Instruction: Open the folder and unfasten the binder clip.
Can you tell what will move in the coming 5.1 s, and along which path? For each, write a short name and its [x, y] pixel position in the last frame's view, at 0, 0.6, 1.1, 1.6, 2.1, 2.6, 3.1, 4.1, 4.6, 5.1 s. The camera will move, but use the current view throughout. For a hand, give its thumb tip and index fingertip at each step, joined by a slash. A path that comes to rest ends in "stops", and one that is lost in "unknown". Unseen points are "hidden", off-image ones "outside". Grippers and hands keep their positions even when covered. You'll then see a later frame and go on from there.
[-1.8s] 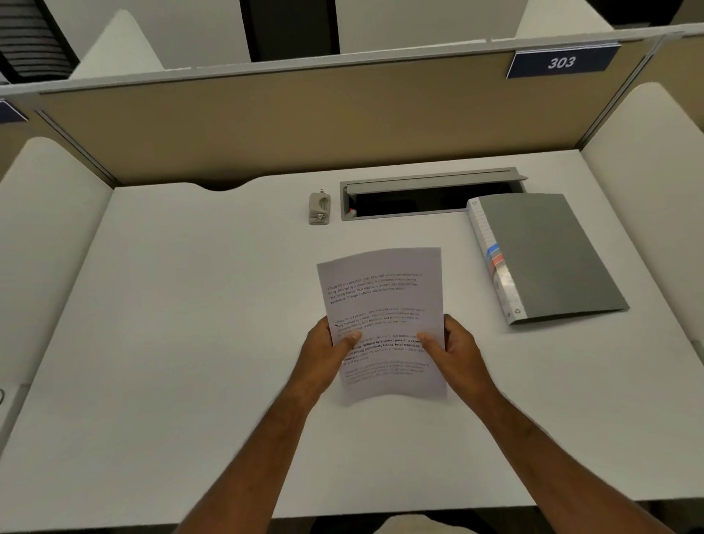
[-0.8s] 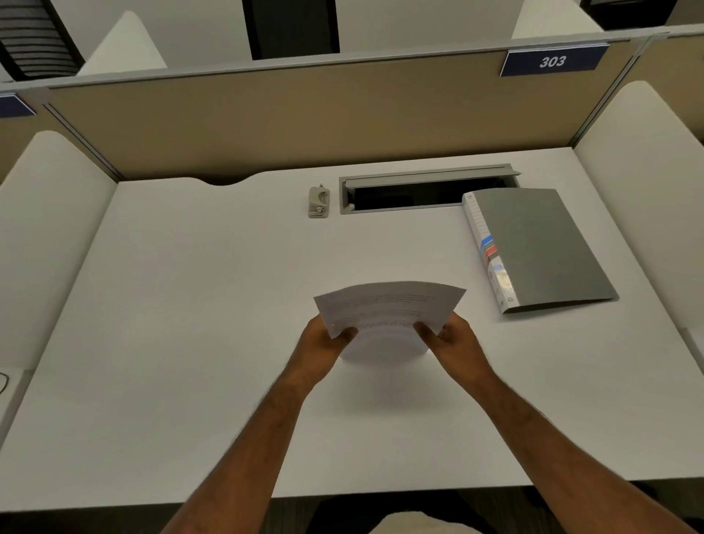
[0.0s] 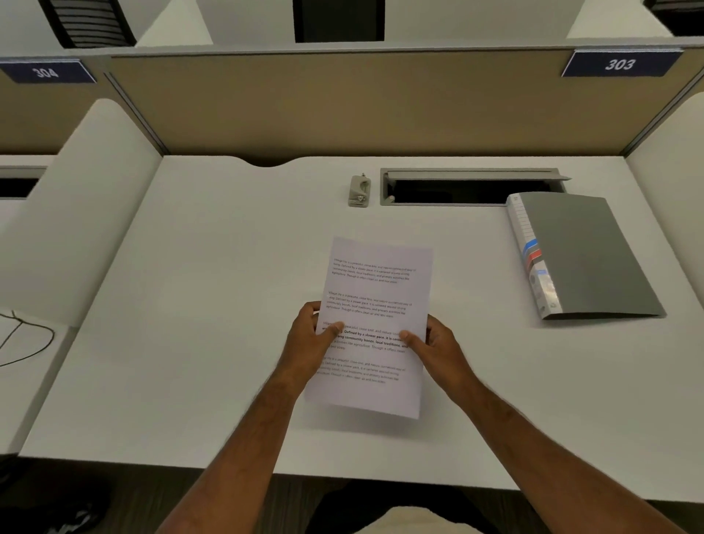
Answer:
stack of printed, hole-punched paper: [372, 325] [292, 326] [257, 319] [254, 325] stops
gray ring binder folder: [581, 254] [581, 254] [581, 254] [581, 254] [581, 254] [581, 254] [581, 254] [582, 257] [576, 265] [519, 296]
left hand: [338, 321]/[326, 309] [261, 324]/[250, 313] [231, 319]/[220, 307] [217, 326]/[197, 307] [277, 330]/[262, 306] [358, 335]/[346, 305] [438, 348]/[430, 316] [448, 343]/[438, 311] [451, 339]/[439, 307] [466, 319]/[447, 295]
right hand: [401, 333]/[402, 318] [323, 349]/[331, 323] [285, 362]/[292, 320] [292, 368]/[301, 328] [345, 353]/[360, 322] [428, 358]/[444, 331] [511, 356]/[518, 346] [568, 302]/[573, 304] [534, 321]/[542, 324] [484, 353]/[495, 358]

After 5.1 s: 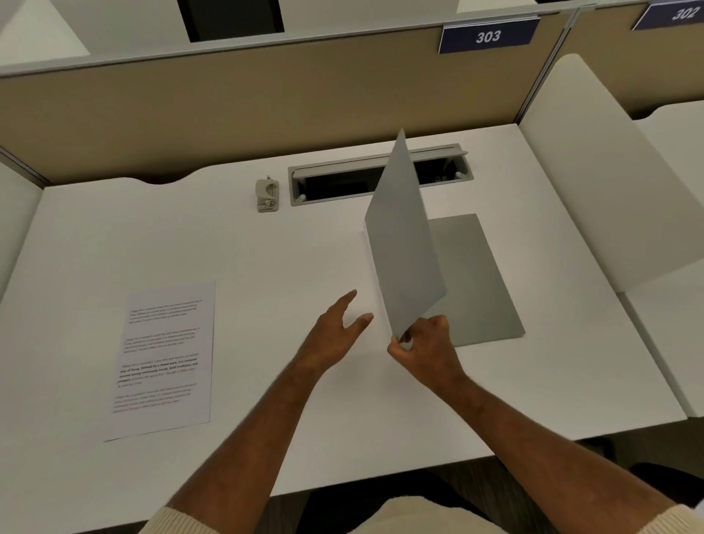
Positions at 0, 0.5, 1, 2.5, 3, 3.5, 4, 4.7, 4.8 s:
gray ring binder folder: [431, 275] [367, 308] [342, 317] stops
left hand: [371, 312]/[355, 289] [265, 285]/[303, 284] [234, 312]/[234, 290] [346, 349]/[342, 326] [363, 348]/[358, 329] [362, 345]/[358, 330] [357, 346]/[355, 334] [339, 344]/[338, 324] [328, 344]/[327, 323]
right hand: [396, 341]/[405, 344] [346, 381]/[351, 375] [323, 399]/[344, 372] [364, 346]/[362, 333] [370, 345]/[365, 334] [373, 344]/[365, 333] [375, 342]/[370, 333] [369, 343]/[360, 314] [368, 345]/[360, 311]

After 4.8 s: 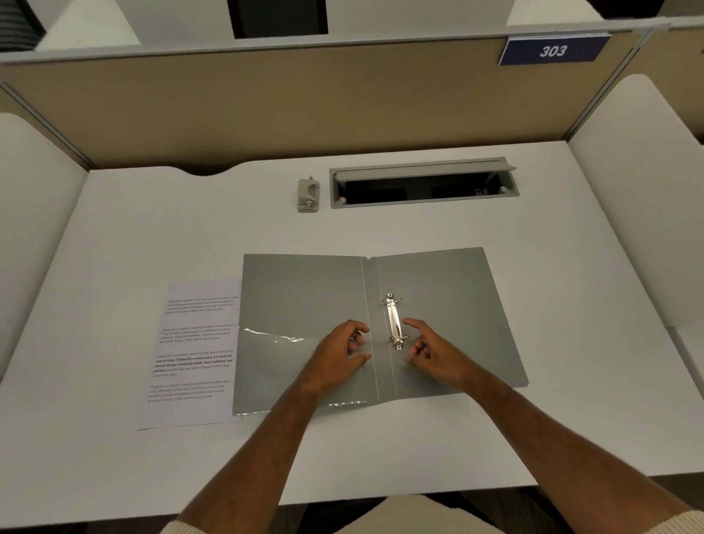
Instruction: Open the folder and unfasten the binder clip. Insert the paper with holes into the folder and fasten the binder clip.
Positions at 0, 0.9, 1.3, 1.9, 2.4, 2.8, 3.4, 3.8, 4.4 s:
stack of printed, hole-punched paper: [195, 351] [195, 351] [200, 352] [183, 346] [216, 289] [332, 295] [418, 319] [448, 317] [451, 311]
left hand: [368, 355]/[368, 333] [194, 377]/[144, 380] [196, 379]/[146, 379] [173, 366]/[151, 358] [220, 317]/[198, 300] [327, 325]/[310, 298] [394, 350]/[375, 335] [406, 364]/[382, 330] [416, 371]/[404, 336]
right hand: [408, 359]/[401, 324] [346, 373]/[351, 333] [347, 379]/[353, 338] [350, 382]/[355, 342] [352, 360]/[359, 327] [381, 316]/[371, 313] [442, 321]/[449, 306] [472, 313]/[481, 301] [474, 309]/[483, 296]

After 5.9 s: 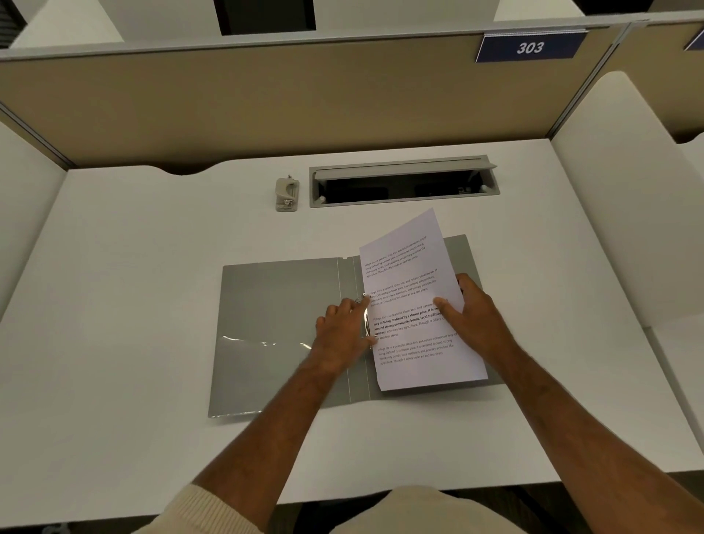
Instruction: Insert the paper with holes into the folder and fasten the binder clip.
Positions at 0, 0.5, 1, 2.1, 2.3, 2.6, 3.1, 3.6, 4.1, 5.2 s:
stack of printed, hole-punched paper: [416, 306] [418, 306] [420, 306] [417, 315] [416, 314] [416, 314] [416, 314] [416, 314] [416, 314] [410, 321]
left hand: [377, 339]/[365, 296] [383, 339]/[370, 292] [384, 338]/[371, 291] [366, 340]/[352, 290] [362, 340]/[353, 293] [365, 339]/[354, 293] [367, 337]/[357, 292] [372, 336]/[362, 292] [379, 341]/[364, 297] [381, 347]/[364, 302]
right hand: [437, 297]/[445, 284] [441, 298]/[448, 286] [442, 298]/[450, 286] [442, 327]/[466, 299] [412, 334]/[418, 305] [384, 338]/[383, 295] [384, 336]/[382, 293] [381, 335]/[381, 293] [428, 354]/[438, 327] [433, 339]/[446, 345]

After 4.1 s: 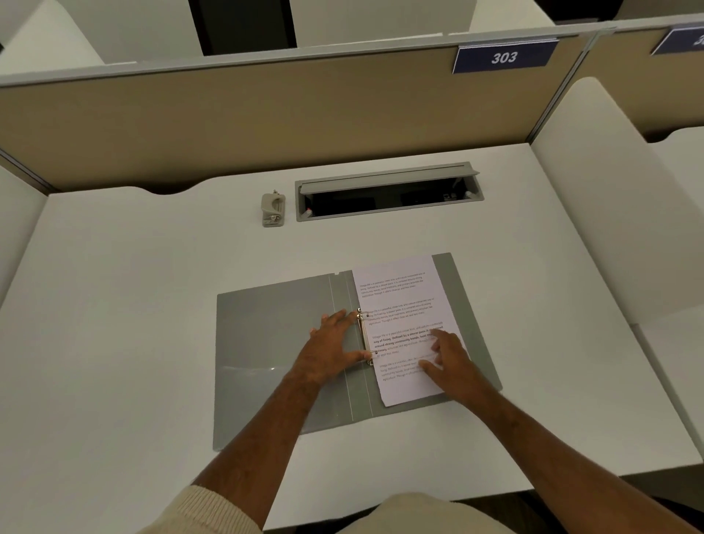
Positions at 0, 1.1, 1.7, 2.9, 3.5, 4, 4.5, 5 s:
stack of printed, hole-punched paper: [405, 327] [402, 332] [398, 328] [378, 335] [381, 335] [378, 334] [374, 341] [374, 342]
left hand: [371, 354]/[354, 310] [374, 360]/[355, 315] [371, 357]/[353, 316] [367, 337]/[361, 331] [375, 333]/[362, 330] [352, 319]/[346, 327] [308, 328]/[304, 336] [277, 343]/[258, 345]
right hand: [420, 363]/[430, 336] [425, 349]/[439, 353] [409, 352]/[415, 339] [371, 377]/[393, 332] [374, 369]/[396, 327] [380, 361]/[403, 324] [386, 359]/[408, 325] [387, 358]/[408, 325]

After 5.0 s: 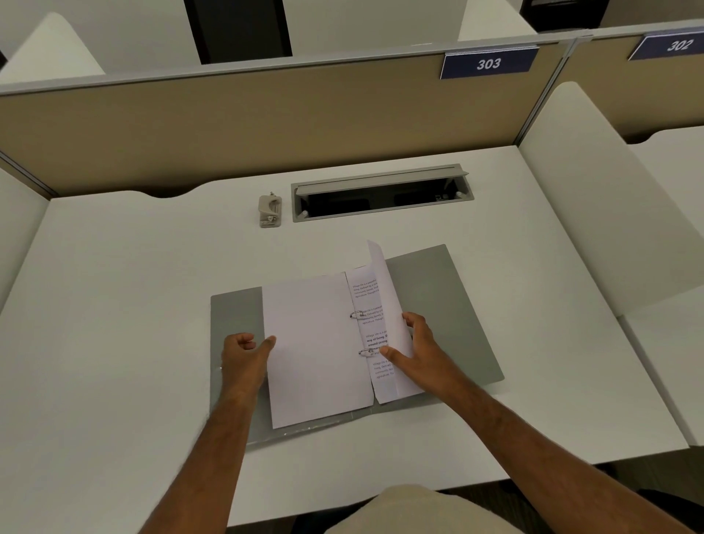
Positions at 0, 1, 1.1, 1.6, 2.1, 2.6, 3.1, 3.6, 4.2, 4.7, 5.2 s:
stack of printed, hole-punched paper: [368, 335] [382, 325] [382, 325] [376, 325] [364, 333] [367, 338] [368, 337] [386, 325] [391, 325] [389, 328] [374, 328]
left hand: [275, 337]/[256, 339] [380, 331]/[373, 321] [380, 331]/[372, 320] [378, 326]/[367, 322] [323, 325]/[312, 318] [286, 346]/[275, 342] [282, 350]/[264, 348] [378, 322]/[380, 325] [389, 325]/[383, 321] [392, 319]/[376, 317] [353, 307]/[342, 306]

